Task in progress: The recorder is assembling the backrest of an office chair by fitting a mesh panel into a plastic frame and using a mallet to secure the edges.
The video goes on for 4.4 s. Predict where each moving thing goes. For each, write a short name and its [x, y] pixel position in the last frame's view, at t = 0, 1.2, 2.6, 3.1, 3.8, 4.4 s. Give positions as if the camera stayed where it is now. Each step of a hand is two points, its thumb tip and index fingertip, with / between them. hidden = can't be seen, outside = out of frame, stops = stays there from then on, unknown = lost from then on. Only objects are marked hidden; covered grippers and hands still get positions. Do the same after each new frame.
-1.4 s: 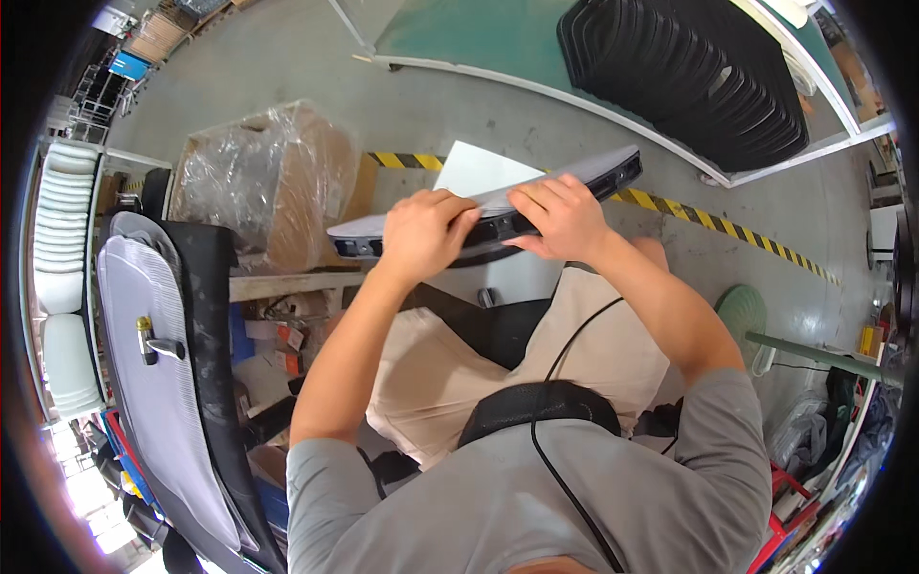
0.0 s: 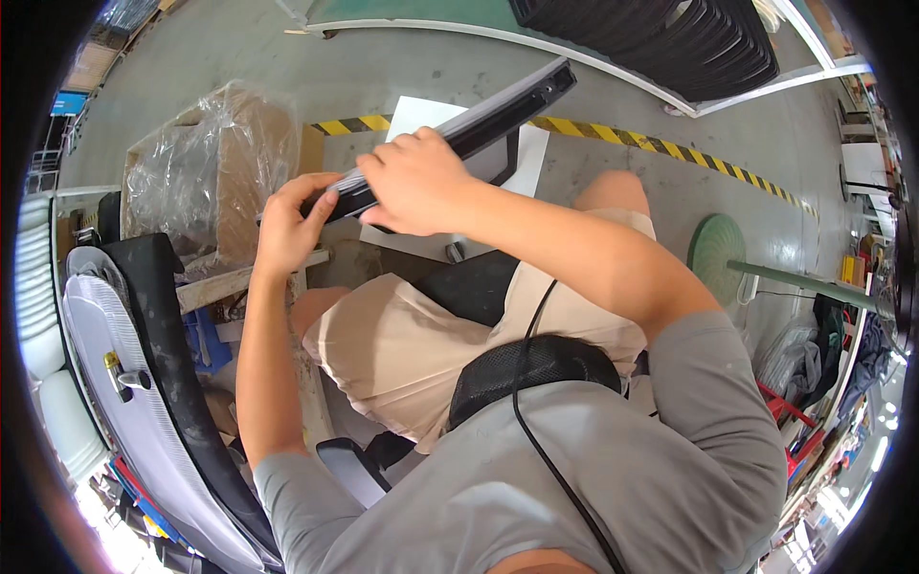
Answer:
black chair backrest frame with grey mesh: [438, 155] [435, 140] [429, 137] [403, 158] [482, 141] [526, 123]
left hand: [334, 192]/[338, 180] [290, 197]/[290, 198] [289, 200]/[284, 180] [291, 198]/[284, 176] [376, 169]/[343, 143] [416, 199]/[403, 200]
right hand: [373, 216]/[374, 173] [310, 221]/[311, 192] [350, 172]/[332, 149] [416, 131]/[392, 109] [612, 106]/[615, 76] [703, 126]/[714, 85]

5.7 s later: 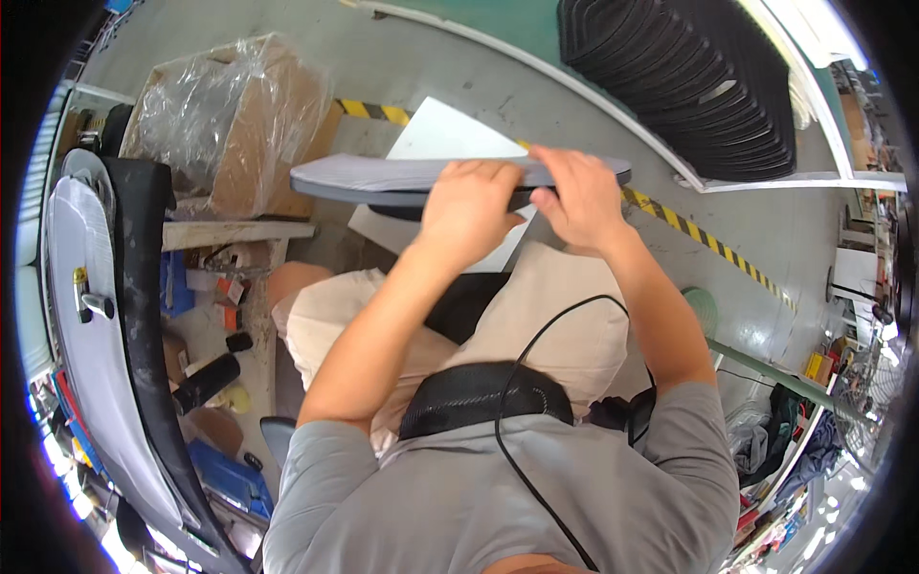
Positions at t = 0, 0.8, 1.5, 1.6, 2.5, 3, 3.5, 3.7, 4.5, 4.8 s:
black chair backrest frame with grey mesh: [457, 181] [451, 185] [452, 169] [450, 169] [457, 165] [447, 167] [443, 163] [440, 166] [438, 198] [437, 183]
mallet with black handle: [90, 300] [90, 300] [90, 300] [90, 300] [90, 300] [90, 300] [90, 300] [90, 300] [87, 283] [239, 230]
left hand: [519, 216]/[519, 176] [517, 186]/[504, 185] [513, 180]/[511, 160] [519, 181]/[513, 163] [461, 179]/[476, 156] [457, 168]/[470, 141] [472, 159]/[478, 133] [485, 150]/[489, 128] [492, 216]/[503, 198] [481, 233]/[474, 211]
right hand: [526, 197]/[539, 151] [509, 210]/[525, 181] [509, 171]/[518, 145] [510, 172]/[520, 144] [482, 178]/[489, 143] [482, 163]/[491, 129] [503, 149]/[509, 125] [519, 144]/[524, 119] [111, 303]/[115, 292] [303, 270]/[306, 228]

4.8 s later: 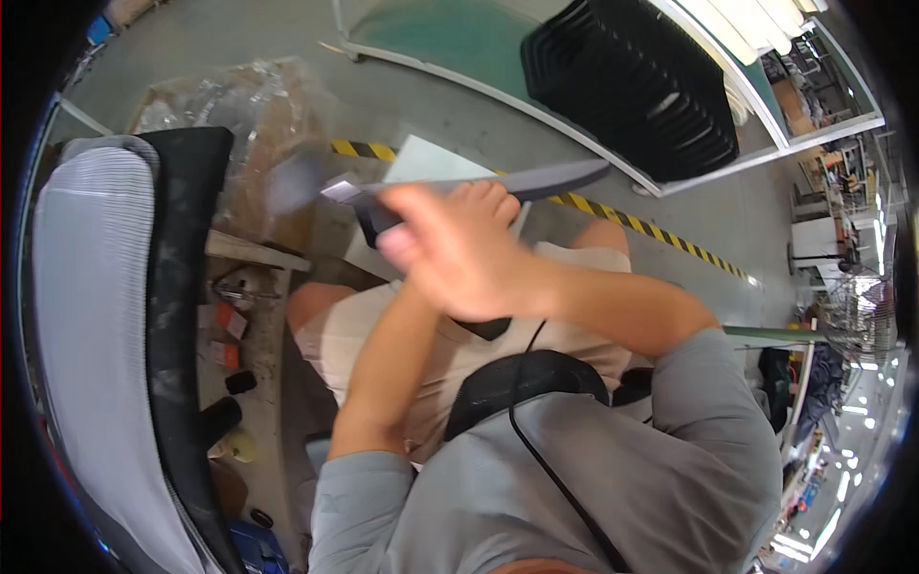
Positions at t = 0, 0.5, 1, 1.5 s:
mallet with black handle: [337, 191] [552, 181] [582, 179] [607, 171]
left hand: [508, 230]/[502, 211] [496, 213]/[494, 208] [492, 207]/[490, 204] [494, 199]/[486, 199]
right hand: [392, 240]/[390, 204] [568, 219]/[570, 212] [595, 213]/[598, 210] [616, 207]/[618, 202]

